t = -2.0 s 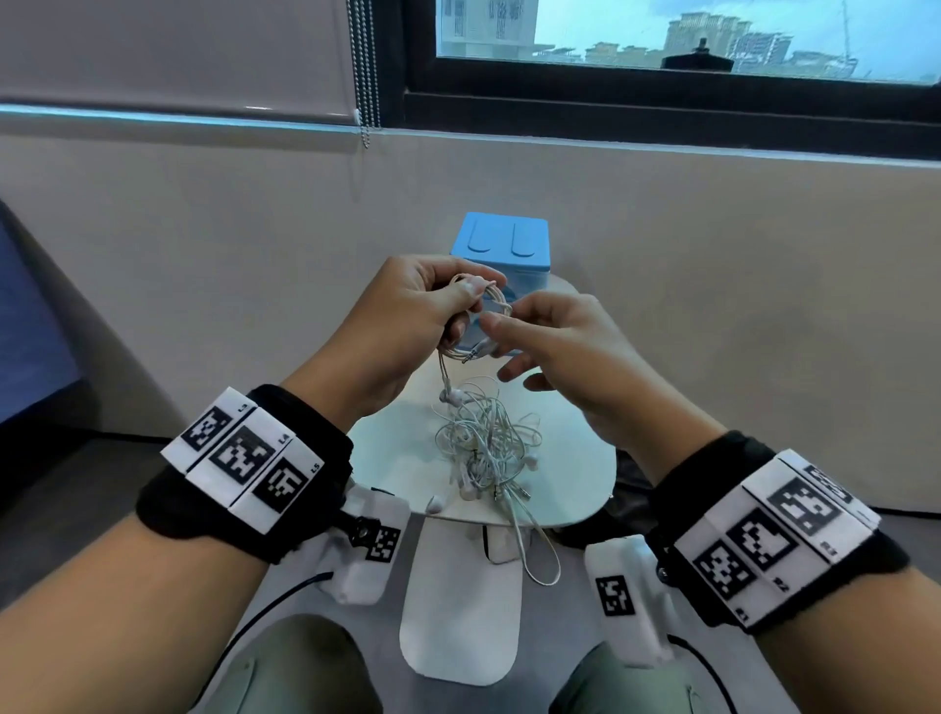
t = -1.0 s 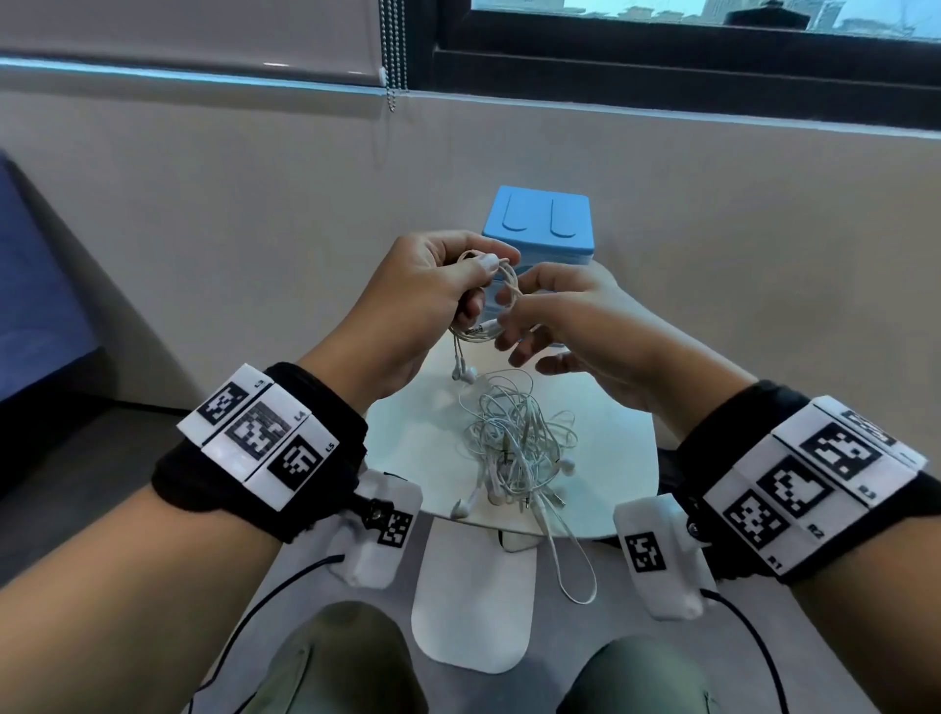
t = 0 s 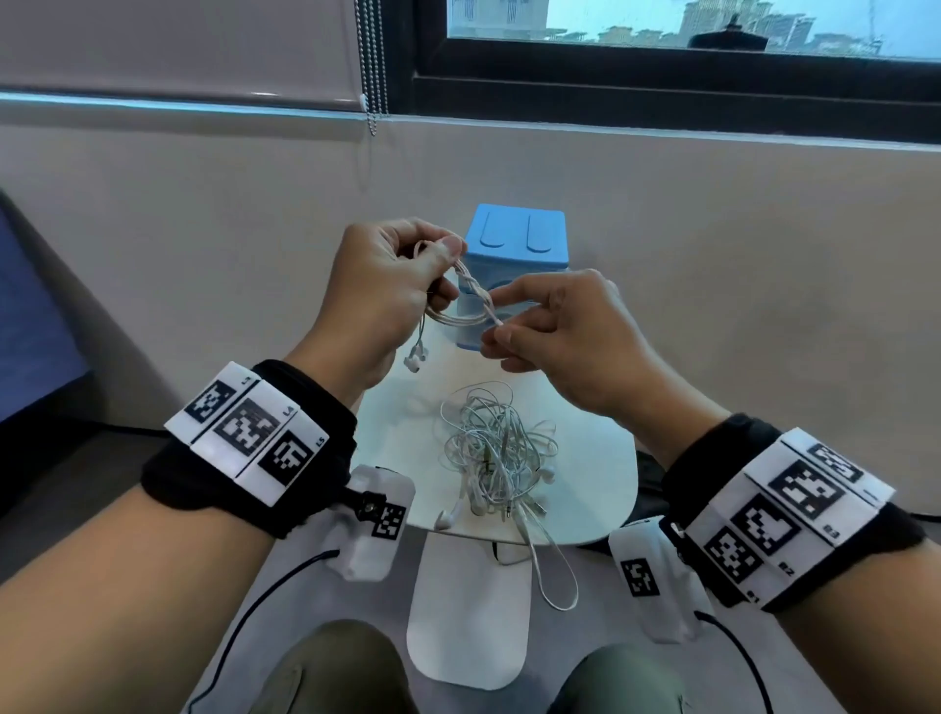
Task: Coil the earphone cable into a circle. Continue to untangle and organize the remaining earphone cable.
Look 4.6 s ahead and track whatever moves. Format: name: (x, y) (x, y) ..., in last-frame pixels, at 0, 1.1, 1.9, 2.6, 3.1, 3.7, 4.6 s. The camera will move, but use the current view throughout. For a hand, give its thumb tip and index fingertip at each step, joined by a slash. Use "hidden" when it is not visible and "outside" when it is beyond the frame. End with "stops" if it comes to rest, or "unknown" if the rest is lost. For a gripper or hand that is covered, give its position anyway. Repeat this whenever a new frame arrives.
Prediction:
coiled white earphones: (453, 291) (437, 371) (439, 376) stops
tangled bunch of white earphones: (496, 450) (496, 450) (496, 450) (511, 473) (492, 460) (496, 457) (503, 467)
left hand: (451, 245)/(454, 255) (425, 362)/(430, 350) (500, 379)/(476, 401) (483, 458)/(503, 456) (482, 448)/(464, 440) (476, 465)/(464, 445) (494, 462)/(485, 430)
right hand: (499, 336)/(489, 309) (456, 375)/(467, 374) (549, 416)/(542, 410) (555, 494)/(545, 475) (529, 481)/(542, 476) (568, 456)/(567, 435) (534, 473)/(542, 479)

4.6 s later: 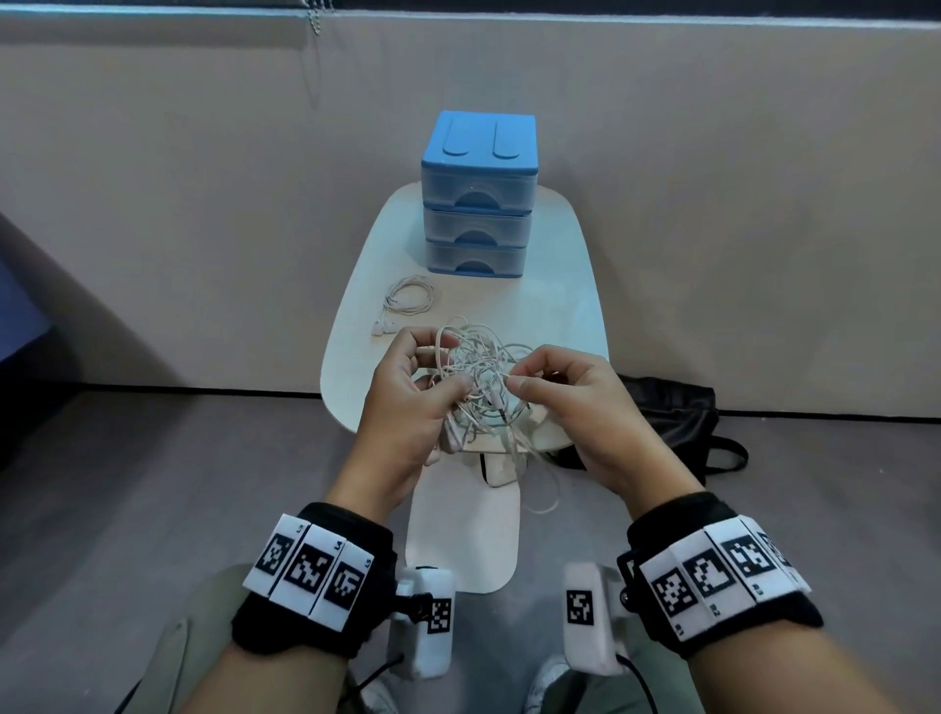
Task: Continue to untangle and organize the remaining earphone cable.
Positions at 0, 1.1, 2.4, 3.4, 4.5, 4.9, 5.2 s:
tangled bunch of white earphones: (478, 383) (487, 385) (519, 379) (473, 378) (496, 385) (483, 388) (505, 375)
left hand: (467, 377)/(456, 345) (492, 370)/(482, 360) (500, 368)/(535, 378) (489, 307)/(495, 311) (505, 356)/(489, 376) (515, 336)/(486, 327) (517, 370)/(506, 355)
right hand: (507, 385)/(515, 390) (521, 340)/(521, 343) (554, 384)/(560, 391) (525, 385)/(522, 399) (528, 314)/(519, 339) (513, 331)/(506, 335) (526, 298)/(512, 302)

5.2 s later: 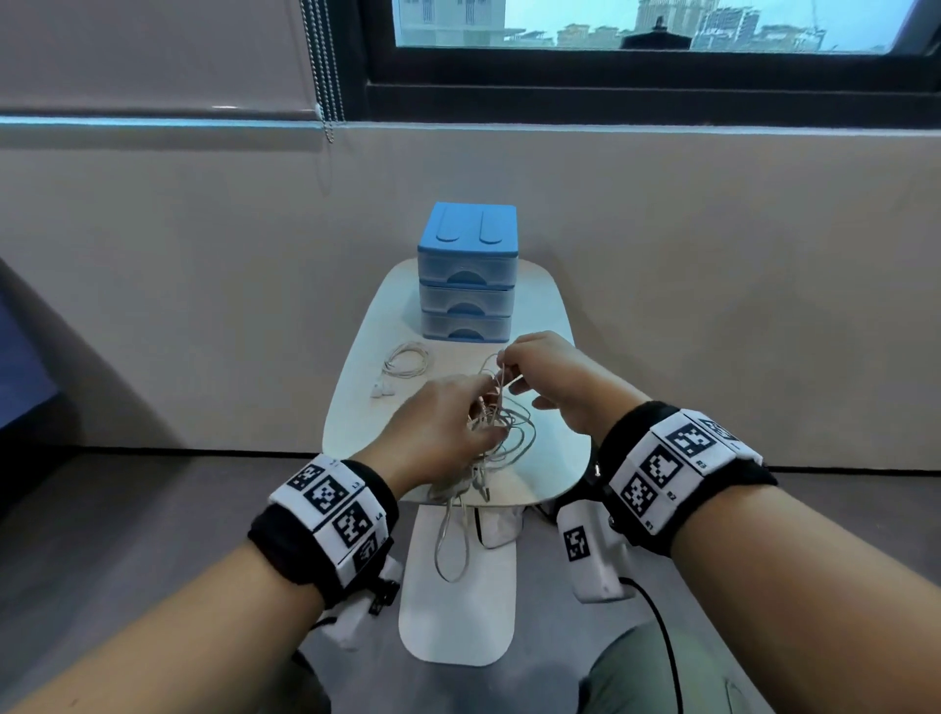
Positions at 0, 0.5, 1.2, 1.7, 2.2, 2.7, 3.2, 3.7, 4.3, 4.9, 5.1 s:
tangled bunch of white earphones: (494, 433) (482, 438) (494, 441) (485, 418) (485, 432) (483, 440) (478, 441) (472, 443) (469, 445) (459, 448) (454, 447)
left hand: (503, 428)/(493, 414) (503, 413)/(497, 408) (481, 447)/(468, 410) (465, 408)/(450, 400) (482, 432)/(471, 408) (472, 413)/(465, 423) (469, 420)/(453, 425) (466, 418)/(438, 424) (475, 415)/(444, 420) (443, 411)/(447, 400) (435, 417)/(441, 409)
right hand: (510, 363)/(498, 367) (514, 273)/(509, 291) (540, 384)/(526, 405) (531, 351)/(523, 371) (528, 382)/(525, 393) (559, 345)/(542, 361) (524, 391)/(499, 390) (496, 344)/(500, 361) (563, 216)/(594, 217) (475, 438)/(493, 434) (480, 421)/(494, 425)

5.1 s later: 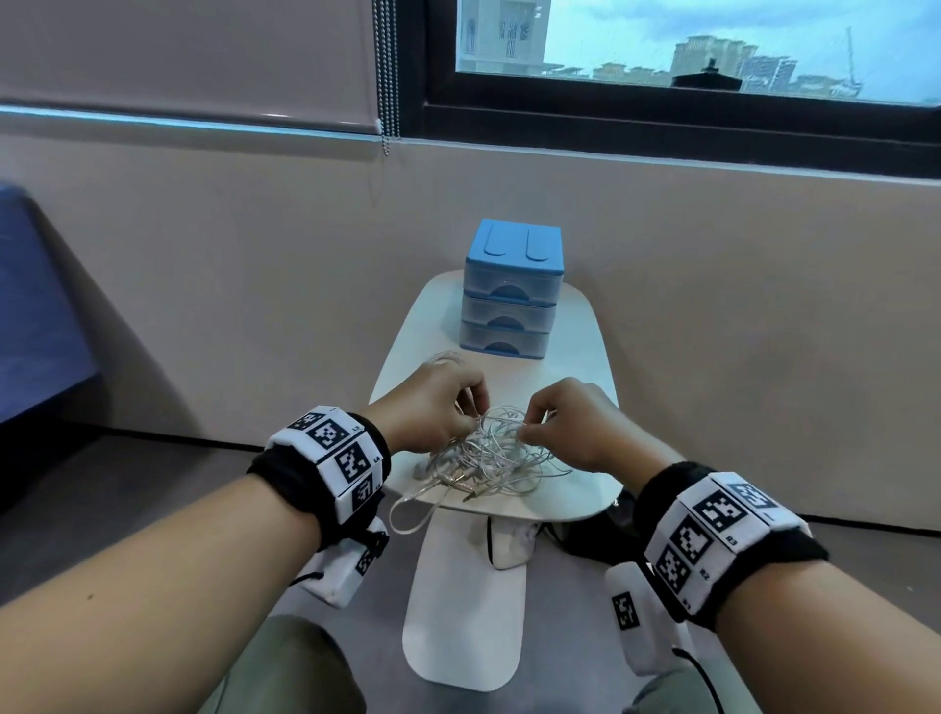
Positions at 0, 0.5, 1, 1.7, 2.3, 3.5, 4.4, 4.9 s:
tangled bunch of white earphones: (490, 455) (498, 451) (510, 448) (512, 453) (516, 462) (520, 433) (536, 435) (532, 436)
left hand: (472, 424)/(480, 415) (490, 406)/(487, 409) (501, 377)/(499, 384) (495, 397)/(496, 401) (479, 393)/(481, 397) (502, 410)/(519, 390) (530, 398)/(545, 346) (524, 403)/(538, 348)
right hand: (517, 431)/(531, 436) (507, 398)/(508, 387) (522, 391)/(546, 416) (559, 259)/(569, 306) (627, 251)/(640, 283) (572, 382)/(585, 417) (574, 358)/(548, 368) (554, 369)/(548, 375)

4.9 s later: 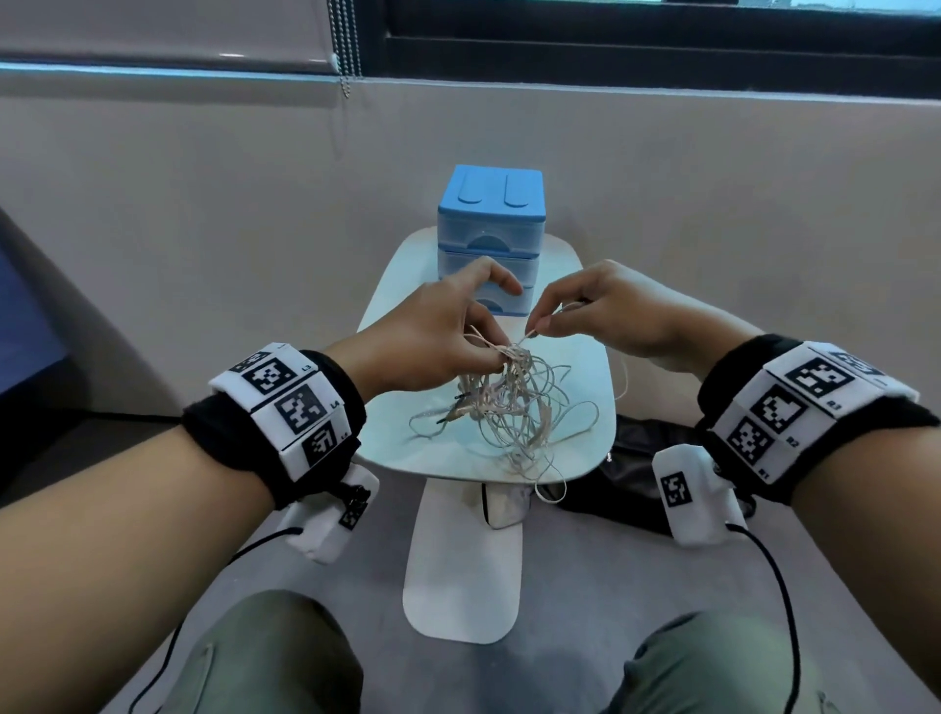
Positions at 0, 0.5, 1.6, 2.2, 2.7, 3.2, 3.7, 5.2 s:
tangled bunch of white earphones: (515, 397) (515, 410) (506, 426) (511, 395) (504, 406) (499, 417) (490, 416) (509, 426)
left hand: (504, 363)/(517, 302) (507, 366)/(508, 314) (492, 374)/(492, 338) (467, 377)/(484, 365) (452, 375)/(482, 371) (468, 372)/(495, 361) (419, 252)/(448, 270) (476, 401)/(482, 409)
right hand: (536, 325)/(529, 331) (521, 345)/(506, 351) (505, 390)/(507, 393) (569, 285)/(571, 284) (689, 153)/(659, 88) (615, 109)/(579, 70) (563, 173)/(552, 73) (543, 418)/(528, 408)

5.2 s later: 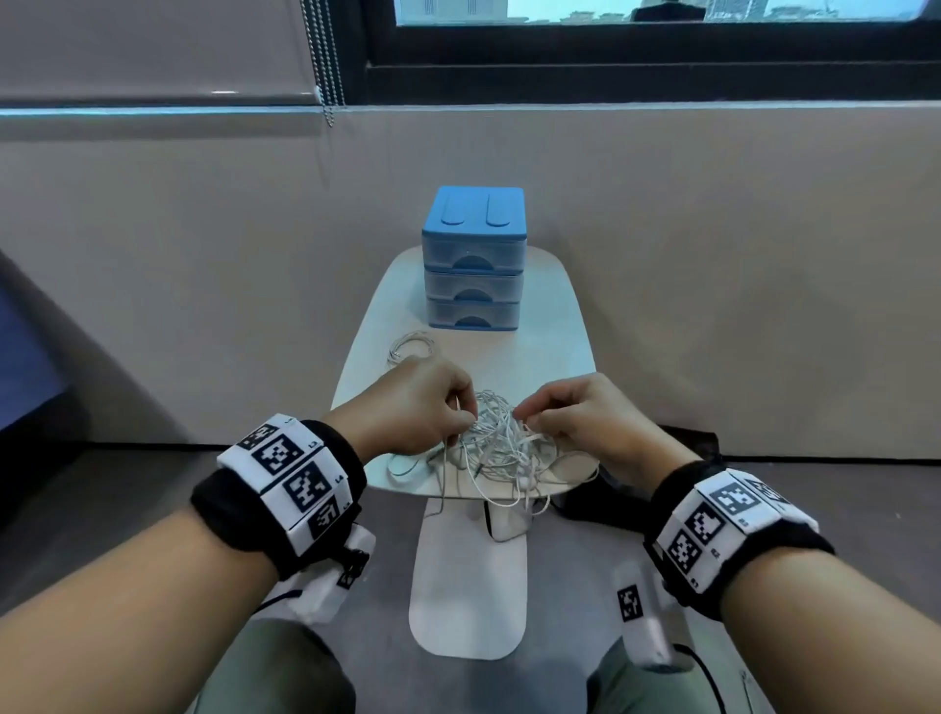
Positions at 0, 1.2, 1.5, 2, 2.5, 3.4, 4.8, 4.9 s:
tangled bunch of white earphones: (500, 442) (503, 450) (501, 450) (502, 457) (500, 452) (509, 435) (482, 429) (485, 429)
left hand: (466, 418)/(472, 426) (484, 424)/(483, 441) (481, 420)/(485, 436) (485, 419)/(485, 437) (476, 418)/(479, 432) (525, 399)/(479, 436) (467, 382)/(442, 408) (470, 379)/(442, 407)
right hand: (534, 432)/(519, 422) (518, 444)/(509, 433) (515, 439)/(507, 436) (500, 444)/(502, 445) (496, 436)/(502, 437) (506, 365)/(555, 373) (575, 317)/(628, 353) (524, 328)/(555, 349)

